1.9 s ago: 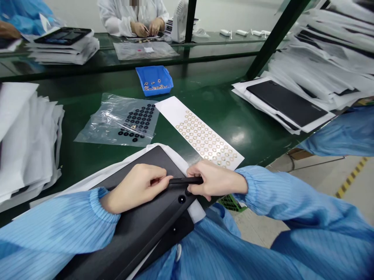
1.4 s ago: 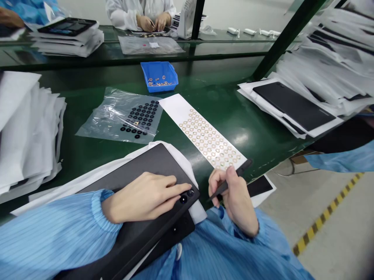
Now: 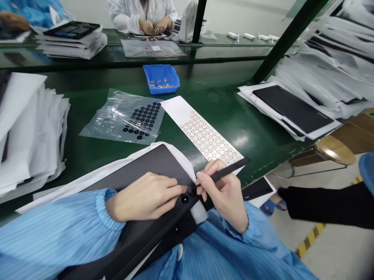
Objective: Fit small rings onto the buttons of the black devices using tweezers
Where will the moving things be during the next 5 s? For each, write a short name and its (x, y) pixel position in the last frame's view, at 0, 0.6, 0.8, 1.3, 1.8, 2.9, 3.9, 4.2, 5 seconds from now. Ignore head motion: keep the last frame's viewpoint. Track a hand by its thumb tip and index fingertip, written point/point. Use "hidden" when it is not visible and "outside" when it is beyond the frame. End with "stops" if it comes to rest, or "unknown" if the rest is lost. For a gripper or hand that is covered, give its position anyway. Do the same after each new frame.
black tweezers: (223, 173) (111, 107) (105, 110) (169, 124) (178, 135) (189, 121) (223, 130) (198, 109) (197, 109)
black tablet shell: (133, 214) (140, 210) (144, 209) (137, 212) (145, 201) outside outside stops
left hand: (179, 194)/(182, 195) (178, 198)/(184, 192) (179, 198)/(183, 193) (160, 166)/(164, 168) (148, 150)/(144, 152) unknown
right hand: (197, 171)/(206, 182) (105, 117)/(107, 116) (102, 120)/(103, 119) (159, 128)/(165, 136) (161, 141)/(175, 146) (174, 106)/(176, 126) (214, 108)/(213, 133) (185, 108)/(191, 114) (182, 106)/(189, 117)

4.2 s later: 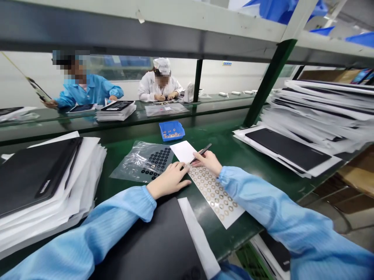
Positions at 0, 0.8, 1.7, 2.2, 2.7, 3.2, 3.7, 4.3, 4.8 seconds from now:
black tweezers: (200, 153) (199, 155) (209, 210) (210, 215) (209, 216) (210, 216) (213, 219) (215, 220) (215, 222)
black tablet shell: (146, 249) (146, 249) (133, 249) (132, 244) (132, 244) (133, 243) (133, 243) (132, 244) (132, 246)
left hand: (189, 183)/(190, 171) (189, 182)/(191, 172) (180, 251)/(175, 262) (184, 258)/(188, 260) (183, 260)/(189, 258) (184, 260)/(190, 257) (183, 259)/(193, 249) (180, 256)/(191, 245) (181, 261)/(190, 251)
right hand: (190, 153)/(196, 157) (187, 154)/(193, 160) (200, 208)/(202, 220) (198, 213)/(201, 227) (197, 213)/(201, 227) (197, 216)/(201, 228) (199, 222)/(199, 231) (202, 222)/(200, 228) (202, 225)/(201, 231)

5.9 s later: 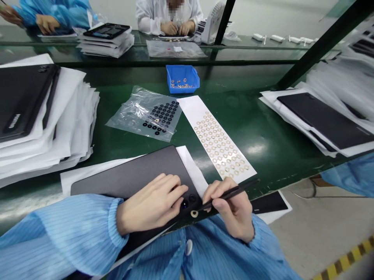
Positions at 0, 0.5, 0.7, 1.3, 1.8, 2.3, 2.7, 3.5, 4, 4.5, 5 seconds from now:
black tweezers: (228, 194) (231, 6) (191, 60) (164, 132) (161, 124) (156, 123) (156, 127) (197, 181) (197, 184) (234, 181) (233, 198)
black tablet shell: (134, 198) (132, 204) (137, 198) (134, 196) (139, 197) (139, 197) (139, 197) (130, 213) (129, 212) (134, 195) (135, 194)
small gold adhesive ring: (194, 213) (190, 54) hidden hidden hidden hidden hidden hidden hidden hidden hidden
small black lens ring: hidden hidden hidden hidden (157, 128) hidden hidden hidden (193, 199) stops
left hand: (181, 194)/(186, 191) (180, 198)/(184, 195) (180, 199)/(183, 195) (180, 198)/(184, 196) (157, 126)/(159, 137) (159, 130)/(160, 135) (161, 132)/(162, 136) (172, 157)/(155, 164) (171, 156)/(156, 163) (179, 200)/(191, 197) (176, 205)/(192, 201)
right hand: (217, 195)/(214, 200) (196, 26)/(198, 34) (182, 54)/(184, 54) (164, 140)/(167, 138) (160, 131)/(165, 135) (154, 128)/(160, 134) (158, 132)/(161, 134) (195, 192)/(197, 197) (196, 195)/(204, 201) (217, 172)/(207, 192) (210, 189)/(210, 200)

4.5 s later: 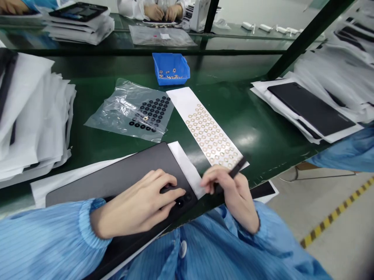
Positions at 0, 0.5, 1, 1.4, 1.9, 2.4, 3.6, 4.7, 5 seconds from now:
black tweezers: (229, 177) (229, 193) (229, 192) (227, 192) (230, 197) (231, 202) (225, 191) (224, 191) (224, 188)
right hand: (211, 169)/(202, 190) (205, 186)/(206, 197) (202, 187)/(203, 198) (203, 187)/(202, 197) (204, 192)/(203, 200) (200, 196)/(201, 200) (195, 189)/(199, 197) (195, 189)/(199, 198) (197, 189)/(199, 191)

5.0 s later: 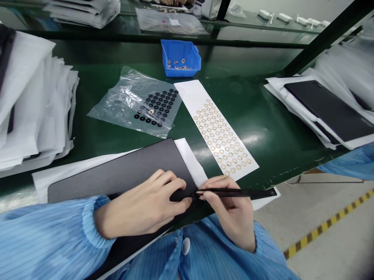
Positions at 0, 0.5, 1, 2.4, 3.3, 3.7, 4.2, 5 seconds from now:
black tweezers: (235, 193) (236, 196) (236, 197) (225, 181) (227, 184) (229, 186) stops

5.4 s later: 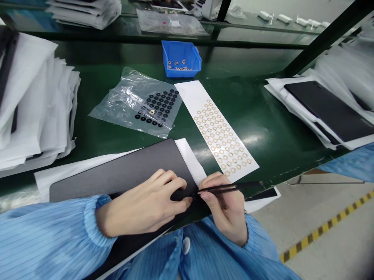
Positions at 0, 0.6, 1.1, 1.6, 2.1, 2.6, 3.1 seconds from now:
black tweezers: (230, 188) (234, 195) (232, 192) (233, 191) (234, 192) (239, 194) (168, 104)
black tablet shell: (126, 196) (126, 196) (126, 197) (126, 197) (126, 197) (127, 197) (126, 207)
left hand: (177, 204)/(188, 202) (177, 204)/(188, 202) (176, 204)/(186, 204) (176, 203)/(188, 201) (175, 203)/(189, 201) (178, 199)/(180, 202) (178, 200)/(177, 201)
right hand: (203, 190)/(201, 193) (202, 194)/(201, 196) (201, 190)/(201, 197) (205, 191)/(204, 195) (204, 192)/(204, 196) (207, 194)/(208, 198) (147, 126)/(158, 130)

